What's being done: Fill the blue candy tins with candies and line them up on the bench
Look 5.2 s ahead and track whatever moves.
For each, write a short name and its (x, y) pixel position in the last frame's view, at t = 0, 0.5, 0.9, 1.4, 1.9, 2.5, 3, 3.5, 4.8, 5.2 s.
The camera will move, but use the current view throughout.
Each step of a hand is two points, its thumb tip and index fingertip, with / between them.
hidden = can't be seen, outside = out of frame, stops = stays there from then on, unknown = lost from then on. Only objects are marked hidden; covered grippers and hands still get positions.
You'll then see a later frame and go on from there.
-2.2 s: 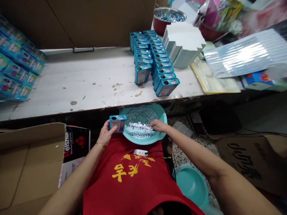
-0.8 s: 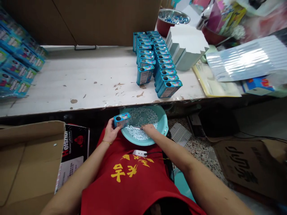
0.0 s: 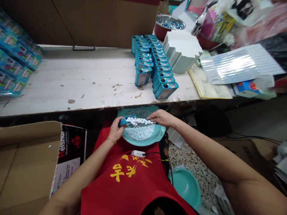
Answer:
blue candy tin: (125, 122) (126, 121) (123, 120) (122, 121) (127, 123) (123, 121) (121, 121) (125, 123) hidden (147, 81)
narrow metal scoop: (141, 122) (144, 118) (134, 128) (144, 125) (141, 121) (139, 124) (142, 129) (140, 122) (137, 125) (175, 113)
left hand: (125, 125)/(124, 119) (124, 125)/(123, 119) (122, 126)/(118, 119) (121, 126)/(118, 119) (127, 126)/(127, 120) (122, 127)/(118, 120) (121, 126)/(116, 120) (126, 128)/(124, 121) unknown
right hand: (152, 121)/(148, 122) (155, 117)/(152, 119) (144, 130)/(141, 131) (153, 127)/(150, 127) (148, 117)/(144, 120) (148, 126)/(144, 126) (152, 130)/(147, 129) (150, 121)/(145, 124) (147, 128)/(143, 125) (186, 125)/(181, 122)

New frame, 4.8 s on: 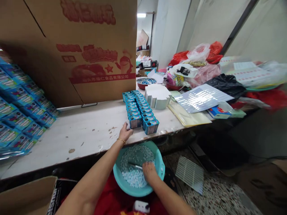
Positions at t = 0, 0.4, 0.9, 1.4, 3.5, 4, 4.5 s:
narrow metal scoop: (136, 166) (169, 146) (166, 132) (162, 119) hidden hidden hidden
shallow open cardboard box: (29, 199) (29, 199) outside outside outside stops
right hand: (146, 169)/(143, 166) (178, 158)/(174, 155) unknown

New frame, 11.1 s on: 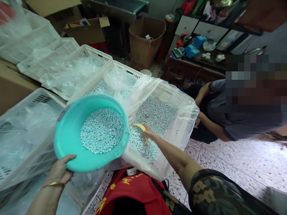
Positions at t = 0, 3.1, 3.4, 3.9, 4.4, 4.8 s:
yellow plastic bowl: (138, 135) (153, 117) (88, 123) (158, 110) (147, 129) (140, 140)
left hand: (78, 154)/(76, 145) (75, 155)/(73, 148) (74, 155)/(70, 147) (75, 155)/(73, 147) stops
right hand: (141, 133)/(141, 125) (163, 123)/(161, 116) (99, 133)/(102, 105) (156, 111)/(167, 100) unknown

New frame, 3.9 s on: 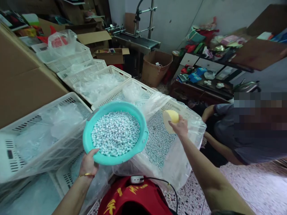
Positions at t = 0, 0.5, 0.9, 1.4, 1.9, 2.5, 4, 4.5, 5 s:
yellow plastic bowl: (171, 121) (159, 137) (151, 148) (167, 130) (127, 118) (166, 117) (169, 118) (119, 115) (165, 122)

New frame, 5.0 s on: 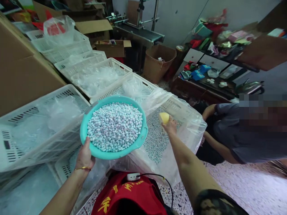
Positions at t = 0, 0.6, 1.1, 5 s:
yellow plastic bowl: (165, 118) (147, 142) (155, 142) hidden
right hand: (162, 123)/(170, 116) (152, 148)/(148, 135) (166, 139)/(160, 138) unknown

